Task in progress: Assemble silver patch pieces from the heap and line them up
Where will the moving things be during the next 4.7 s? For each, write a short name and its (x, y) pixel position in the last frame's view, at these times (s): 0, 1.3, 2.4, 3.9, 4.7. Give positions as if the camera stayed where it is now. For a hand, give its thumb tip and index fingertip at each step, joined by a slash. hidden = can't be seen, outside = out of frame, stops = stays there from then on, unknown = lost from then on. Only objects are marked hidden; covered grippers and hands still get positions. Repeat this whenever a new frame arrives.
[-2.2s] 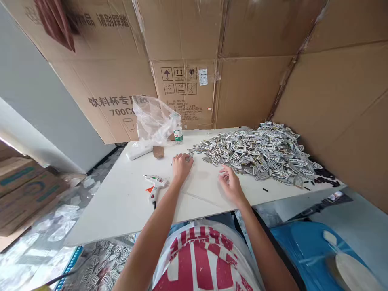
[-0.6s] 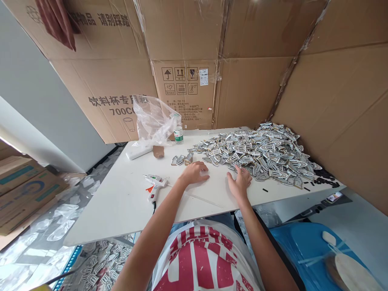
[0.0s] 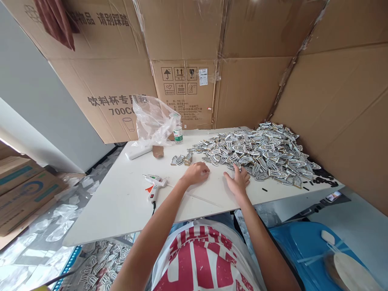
silver patch piece: (239, 170) (236, 172) (239, 168) (219, 171) (221, 171)
left hand: (207, 174)/(209, 174) (206, 173)/(209, 173) (208, 166)/(210, 166) (210, 161)/(208, 164) (212, 163)/(209, 166)
right hand: (226, 173)/(233, 166) (233, 171)/(234, 168) (237, 173)/(238, 169) (218, 177)/(219, 178) (219, 177)/(221, 178)

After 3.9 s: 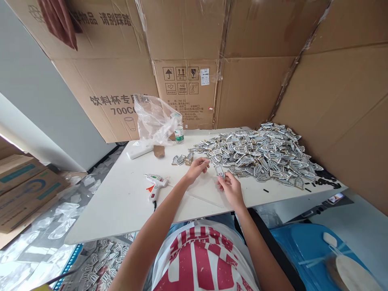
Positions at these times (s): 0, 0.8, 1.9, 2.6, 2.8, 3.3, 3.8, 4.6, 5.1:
left hand: (211, 161)/(209, 164) (213, 163)/(210, 166) (214, 166)/(212, 168) (216, 168)/(214, 166) (218, 170)/(215, 168) (220, 173)/(217, 171) stops

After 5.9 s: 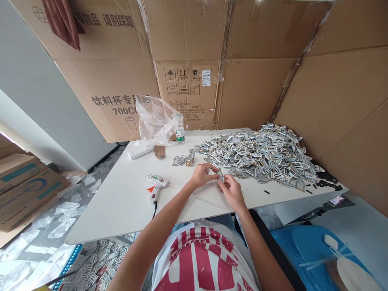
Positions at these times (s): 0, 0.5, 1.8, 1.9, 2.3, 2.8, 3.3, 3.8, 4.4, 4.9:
left hand: (221, 176)/(219, 172) (221, 175)/(221, 173) (219, 177)/(221, 175) (221, 178)/(222, 176) (224, 182)/(222, 178) (225, 182)/(223, 179) (224, 182)/(226, 177) (225, 182)/(225, 177) (225, 181)/(224, 176) (220, 174)/(218, 171)
right hand: (218, 180)/(219, 180) (218, 180)/(220, 179) (230, 173)/(225, 181) (233, 173)/(226, 181) (237, 173)/(228, 183) (237, 172)/(229, 182) (237, 172)/(228, 182) (237, 172)/(229, 182) (238, 172)/(229, 182) (234, 172)/(227, 177)

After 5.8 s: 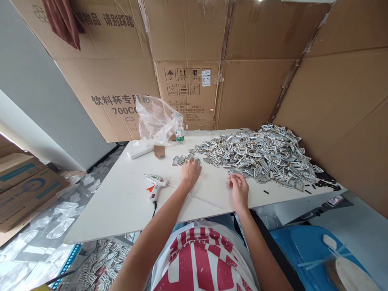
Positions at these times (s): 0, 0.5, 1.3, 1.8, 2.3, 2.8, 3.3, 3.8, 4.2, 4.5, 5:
silver patch piece: (232, 172) (231, 171) (222, 172) (219, 173) stops
left hand: (199, 166)/(199, 167) (208, 165)/(210, 164) (214, 165)/(212, 164) (215, 167)/(210, 167) (215, 170)/(214, 167) (217, 172)/(213, 172) (215, 174)/(212, 174) (218, 174)/(214, 174) (224, 175)/(219, 176) (221, 173)/(218, 176) (217, 171)/(215, 172)
right hand: (231, 175)/(232, 176) (227, 173)/(232, 169) (226, 175)/(227, 176) (224, 176)/(224, 172) stops

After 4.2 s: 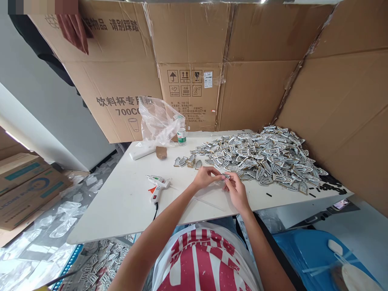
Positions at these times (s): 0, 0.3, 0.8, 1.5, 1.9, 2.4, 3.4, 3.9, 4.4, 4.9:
left hand: (226, 177)/(221, 177) (223, 175)/(220, 177) (219, 172)/(217, 174) (216, 176)/(220, 172) (215, 176)/(219, 172) (215, 176)/(218, 172) (217, 178)/(221, 174) (220, 177)/(224, 175) (224, 177)/(223, 174) (225, 178)/(224, 173)

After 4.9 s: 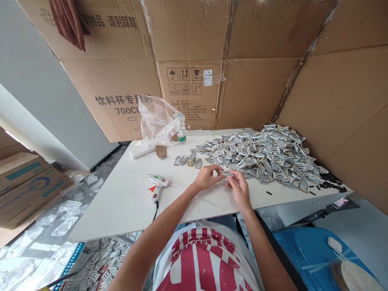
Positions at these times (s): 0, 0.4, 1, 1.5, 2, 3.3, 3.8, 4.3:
silver patch piece: (227, 173) (227, 174) (228, 174) (227, 176) (227, 175) (199, 161) (200, 162) hidden
left hand: (225, 177)/(224, 171) (223, 177)/(225, 175) (225, 178)/(226, 176) (224, 180)/(227, 177) (224, 180)/(226, 176) (202, 166)/(200, 166) (202, 165)/(202, 164) (206, 163)/(210, 160)
right hand: (229, 176)/(228, 172) (230, 176)/(229, 172) (231, 175)/(231, 172) (233, 175)/(232, 173) (233, 175)/(233, 172) (231, 175)/(231, 176) (237, 175)/(239, 173) unknown

